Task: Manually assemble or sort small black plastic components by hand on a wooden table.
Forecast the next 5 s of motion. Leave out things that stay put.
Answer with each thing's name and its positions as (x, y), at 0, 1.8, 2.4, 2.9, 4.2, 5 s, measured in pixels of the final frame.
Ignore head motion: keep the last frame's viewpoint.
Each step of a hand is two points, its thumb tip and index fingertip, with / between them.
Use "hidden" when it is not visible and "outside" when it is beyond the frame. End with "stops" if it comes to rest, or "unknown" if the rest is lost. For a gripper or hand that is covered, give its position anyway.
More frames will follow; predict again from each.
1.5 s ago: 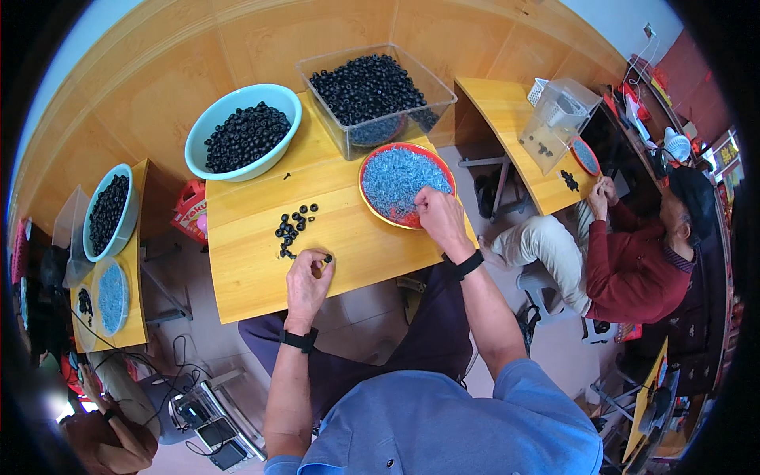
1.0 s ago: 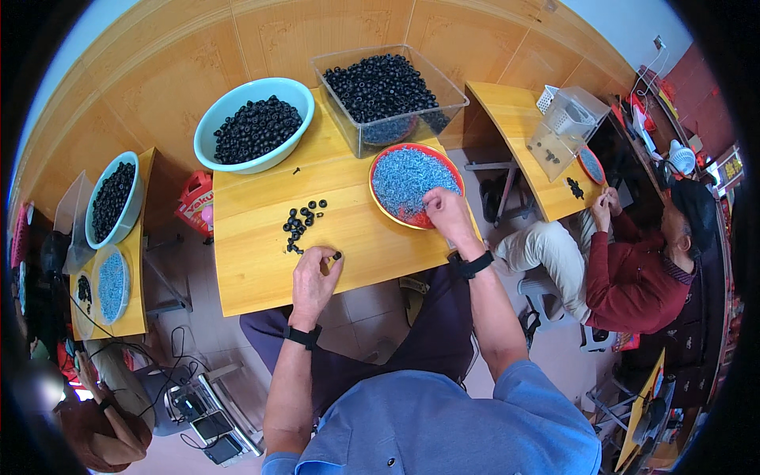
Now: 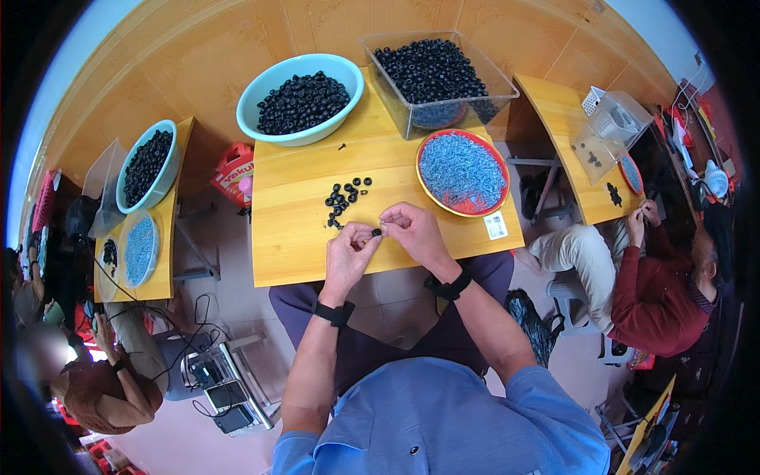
tiny black plastic ring: (363, 192) (363, 192) (363, 192) (363, 192) hidden (378, 213)
right hand: (385, 226)/(383, 219) (378, 231)/(383, 229) (382, 233)/(386, 231) (384, 230)/(384, 227) (372, 194)/(374, 193) (381, 214)/(379, 214)

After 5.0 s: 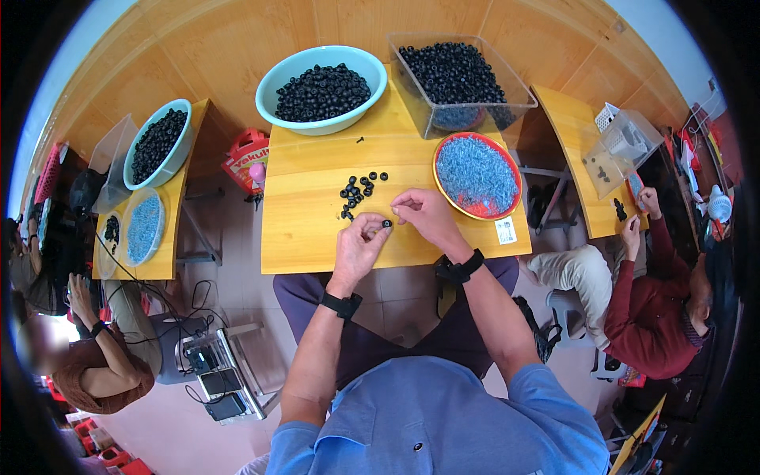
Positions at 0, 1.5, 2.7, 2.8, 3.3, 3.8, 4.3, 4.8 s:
right hand: (395, 211)/(393, 211) (397, 226)/(396, 220) (396, 222)/(393, 221) (394, 221)/(392, 220) (390, 227)/(383, 217) (390, 220)/(388, 212) (385, 221)/(388, 219) (394, 217)/(395, 216)

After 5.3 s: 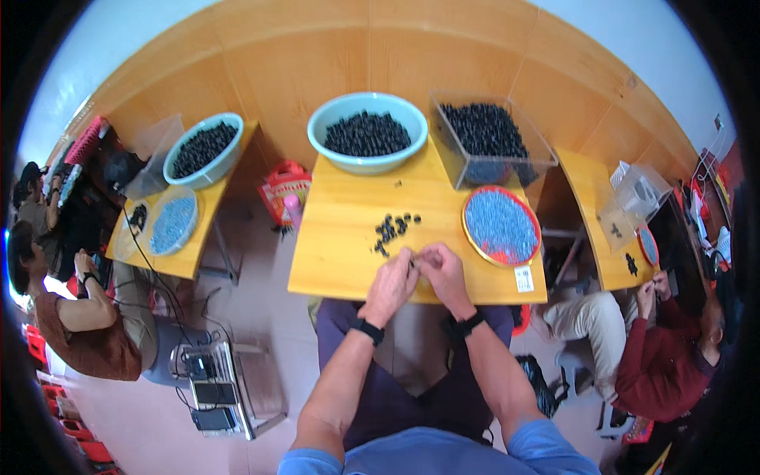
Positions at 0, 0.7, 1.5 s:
left hand: (416, 268)/(408, 261) (413, 262)/(409, 266) (425, 272)/(411, 278)
right hand: (417, 260)/(421, 257) (439, 255)/(438, 253) (472, 383)/(477, 378)

